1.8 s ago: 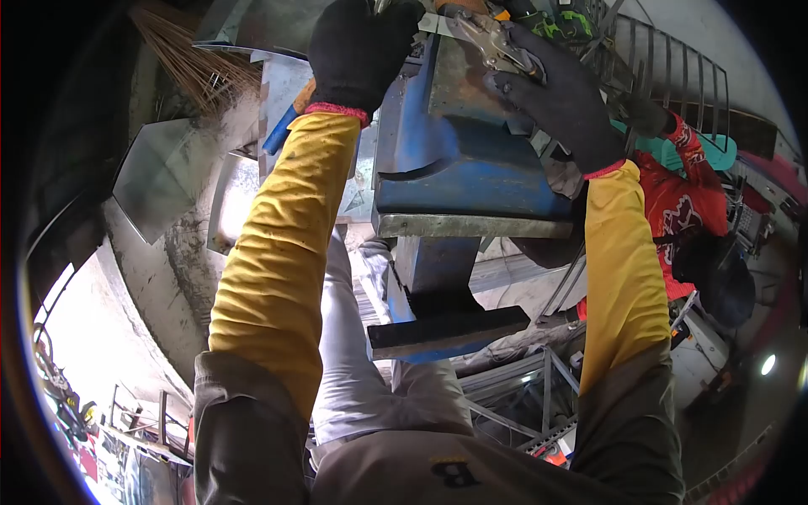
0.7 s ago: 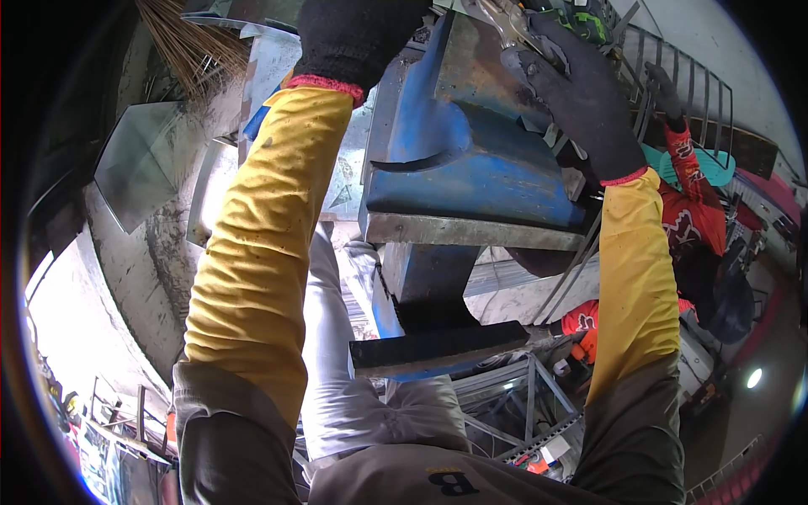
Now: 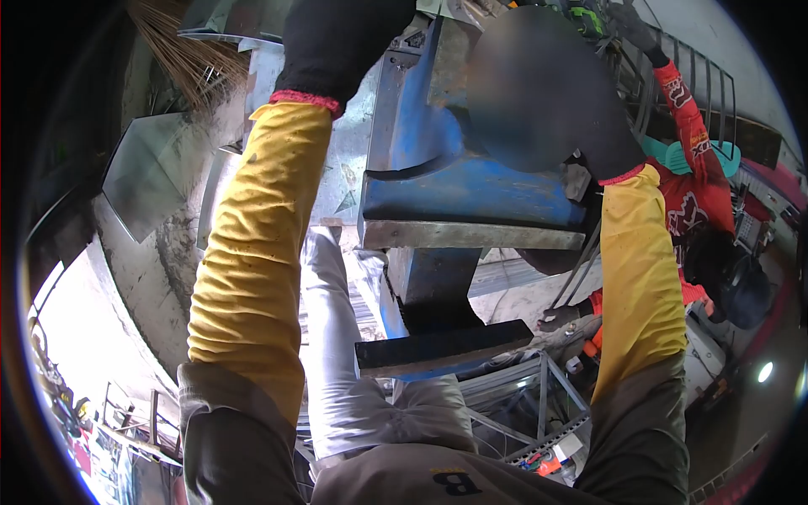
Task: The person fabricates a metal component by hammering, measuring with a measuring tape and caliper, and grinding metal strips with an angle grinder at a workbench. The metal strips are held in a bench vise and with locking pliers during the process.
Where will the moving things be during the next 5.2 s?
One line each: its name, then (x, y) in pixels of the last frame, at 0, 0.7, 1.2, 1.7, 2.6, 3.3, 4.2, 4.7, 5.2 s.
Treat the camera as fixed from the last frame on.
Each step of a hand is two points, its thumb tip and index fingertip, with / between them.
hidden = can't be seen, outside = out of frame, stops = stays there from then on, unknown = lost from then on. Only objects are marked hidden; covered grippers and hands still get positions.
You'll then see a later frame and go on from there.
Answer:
steel T-shaped hammer: hidden (312, 161) (322, 154) (318, 153) outside outside outside outside outside
locking pliers: hidden hidden hidden hidden (470, 9) (509, 36) outside (519, 8) (496, 14)
flat metal strip: (439, 6) hidden hidden hidden (428, 2) (452, 1) (477, 12) (473, 14) (456, 13)
left hand: outside outside outside/(356, 2) outside (358, 2)/outside outside outside (319, 44)/(352, 2) (320, 41)/(346, 12)
right hand: (513, 64)/(514, 19) (509, 66)/(522, 21) (505, 60)/(511, 21) (503, 61)/(510, 26) (504, 67)/(520, 16) (499, 69)/(534, 20) (544, 60)/(546, 27) (553, 70)/(543, 40) (527, 70)/(529, 38)

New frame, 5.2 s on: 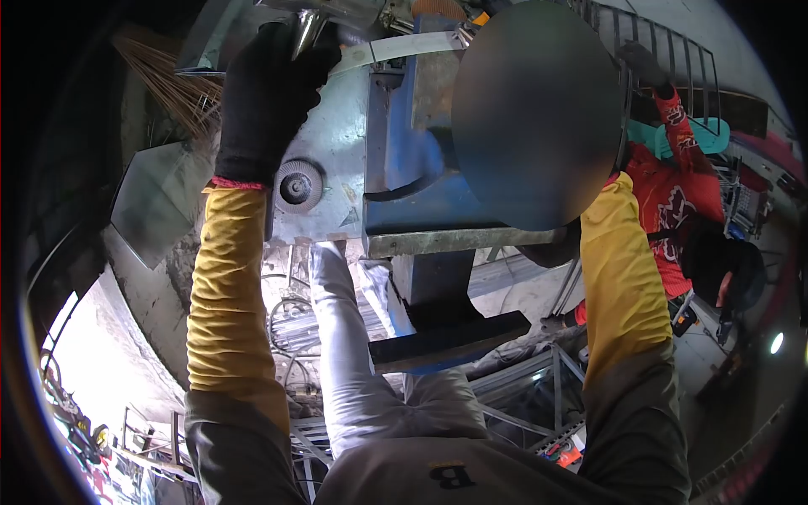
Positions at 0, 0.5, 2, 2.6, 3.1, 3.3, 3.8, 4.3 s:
steel T-shaped hammer: (306, 38) (305, 39) outside outside (313, 57) (267, 85) (256, 101) (278, 88)
locking pliers: (463, 38) (465, 35) (471, 47) (488, 66) (503, 73) (530, 61) (480, 69) (485, 72)
flat metal strip: (427, 43) (420, 44) (437, 41) (471, 39) (469, 42) (435, 48) (402, 59) (418, 57)
left hand: (310, 80)/(329, 53) (332, 51)/(312, 44) (340, 44)/(379, 14) (349, 32)/(378, 9) (338, 63)/(341, 66) (299, 95)/(295, 97) (285, 123)/(278, 109) (304, 120)/(302, 99)
right hand: (496, 87)/(497, 55) (495, 89)/(499, 54) (481, 97)/(511, 55) (484, 101)/(511, 59) (495, 100)/(513, 60) (531, 89)/(524, 66) (484, 94)/(480, 59) (484, 98)/(483, 66)

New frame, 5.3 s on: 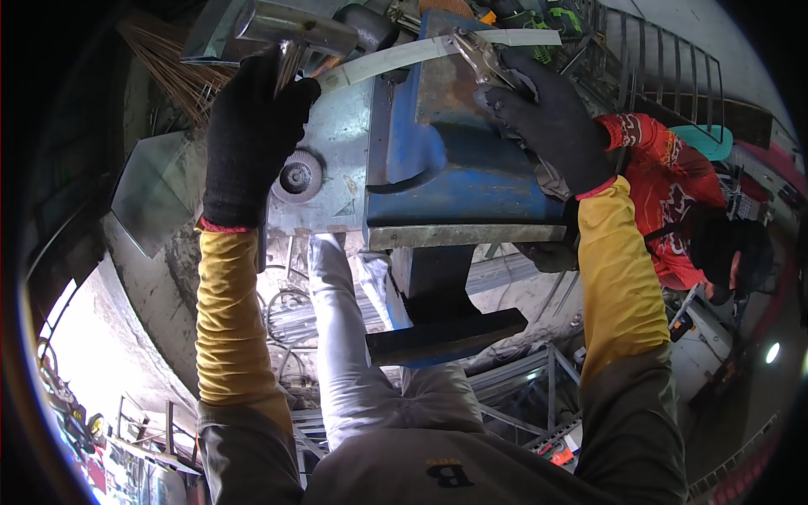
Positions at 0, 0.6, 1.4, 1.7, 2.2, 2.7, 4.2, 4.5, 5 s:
steel T-shaped hammer: (287, 73) (293, 33) (215, 55) (264, 92) (264, 135) (257, 130) (353, 27) (316, 83) (413, 51)
locking pliers: (490, 69) (494, 75) (494, 77) (489, 74) (530, 74) (517, 76) (525, 84) (520, 80) (517, 72)
flat metal strip: (427, 49) (447, 44) (452, 45) (444, 45) (423, 69) (418, 68) (467, 55) (462, 58) (452, 54)
left hand: (316, 84)/(297, 70) (277, 77)/(319, 37) (255, 55)/(264, 39) (298, 89)/(295, 86) (301, 138)/(290, 125) (288, 139)/(282, 127) (358, 59)/(371, 41) (333, 132)/(341, 88) (414, 73)/(407, 46)
right hand: (488, 95)/(488, 60) (486, 102)/(513, 55) (489, 102)/(512, 58) (483, 103)/(507, 54) (527, 96)/(536, 61) (509, 100)/(514, 68) (513, 110)/(534, 73) (512, 108)/(523, 75) (517, 95)/(512, 71)

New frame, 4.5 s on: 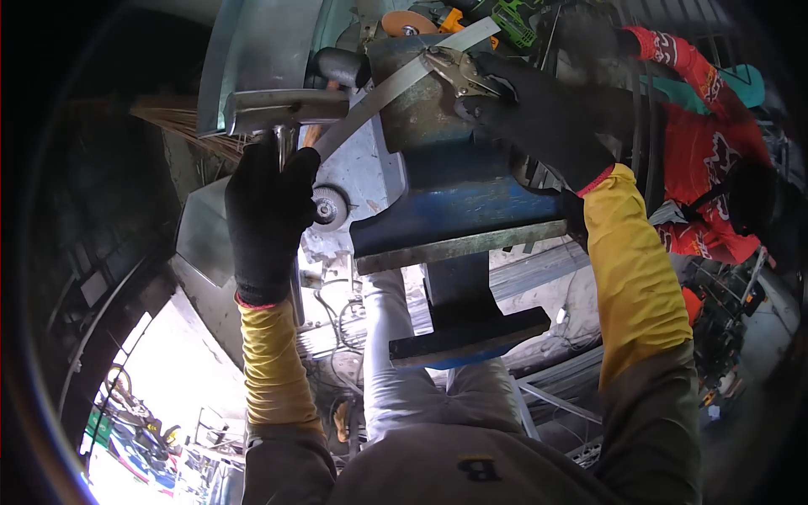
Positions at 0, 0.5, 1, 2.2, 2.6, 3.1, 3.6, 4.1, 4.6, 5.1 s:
steel T-shaped hammer: (284, 151) (350, 98) (356, 70) (356, 62) (361, 60) (351, 26) (315, 28) (260, 202) (279, 193) (279, 192)
locking pliers: (470, 78) (491, 65) (490, 64) (488, 62) (481, 70) (455, 85) (447, 88) (476, 92) (578, 139) (557, 148)
flat metal strip: (398, 83) (396, 79) (403, 74) (399, 73) (396, 77) (393, 82) (389, 89) (372, 100) (390, 90) (394, 91)
left hand: (312, 184)/(305, 149) (346, 123)/(336, 99) (349, 93)/(333, 87) (343, 91)/(332, 80) (352, 86)/(337, 74) (358, 71)/(356, 43) (324, 85)/(335, 44) (265, 195)/(269, 179) (288, 192)/(289, 179) (290, 191)/(292, 175)
right hand: (466, 111)/(476, 71) (462, 98)/(461, 71) (458, 98)/(461, 67) (452, 97)/(461, 60) (442, 110)/(457, 62) (459, 109)/(480, 54) (463, 113)/(479, 58) (454, 109)/(474, 56) (588, 107)/(558, 123) (567, 160)/(567, 116)

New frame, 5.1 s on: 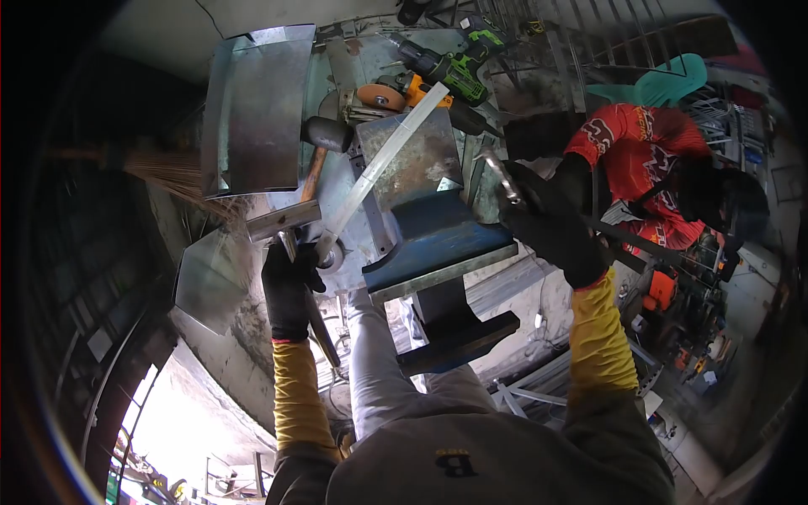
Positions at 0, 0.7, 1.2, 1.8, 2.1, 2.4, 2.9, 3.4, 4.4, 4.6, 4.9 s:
steel T-shaped hammer: (290, 249) (197, 328) (220, 375) (342, 203) (322, 180) (329, 193) (340, 215) (340, 215) (340, 215) (340, 215) hidden
locking pliers: (508, 183) (397, 167) (406, 157) (406, 157) (406, 157) (447, 157) (288, 205) (327, 255) (327, 255) (327, 255) hidden
flat metal strip: (379, 164) (246, 250) (319, 363) (561, 430) (562, 430) (561, 426) (549, 427) (550, 401) (470, 479) (479, 495) (492, 502)
small silver tape measure: hidden hidden hidden hidden hidden hidden hidden hidden (456, 498) outside outside
left hand: (308, 250)/(305, 236) (204, 355)/(186, 327) (221, 434)/(225, 407) (350, 225)/(333, 206) (352, 196)/(331, 180) (451, 192)/(443, 167) (320, 230)/(296, 222) (322, 234)/(311, 228) (469, 493)/(462, 497) (483, 499)/(477, 504) (499, 498)/outside
right hand: (509, 208)/(508, 173) (413, 190)/(385, 152) (369, 343)/(331, 317) (558, 447)/(571, 427) (558, 444)/(571, 432) (558, 438)/(572, 426) (540, 442)/(553, 431) (554, 419)/(566, 403) (502, 449)/(484, 435) (484, 489)/(473, 479) outside/(479, 501)

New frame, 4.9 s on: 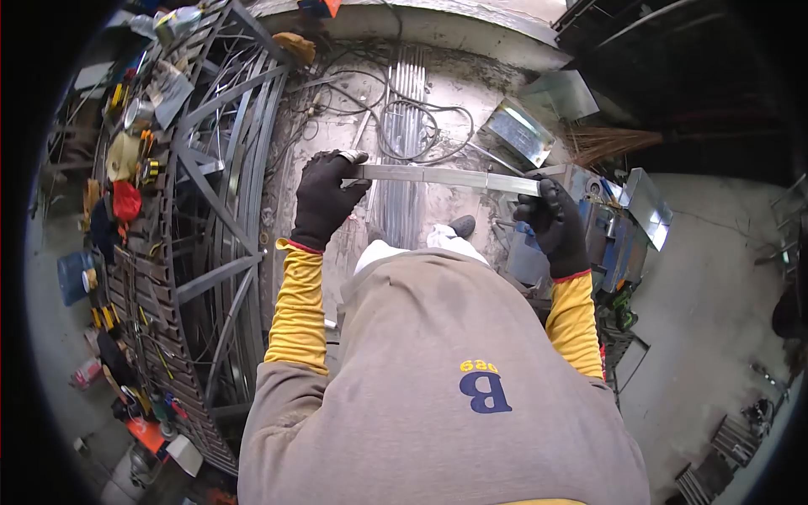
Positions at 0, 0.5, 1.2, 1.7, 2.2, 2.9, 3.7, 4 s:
flat metal strip: (448, 177) (317, 195) (287, 223) (272, 341) (328, 405) (268, 473) (294, 495) outside
small silver tape measure: (352, 158) (228, 209) (229, 284) (278, 374) hidden hidden outside outside
left hand: (366, 183)/(364, 157) (263, 225)/(232, 200) (264, 284)/(228, 277) (287, 373)/(286, 364) (344, 410)/(345, 410) (278, 479)/(277, 478) outside outside
right hand: (551, 184)/(532, 179) (461, 129)/(412, 157) (342, 130)/(338, 147) (247, 261)/(258, 261) (297, 269)/(299, 270) (259, 465)/(258, 466) (289, 494)/(285, 490) outside

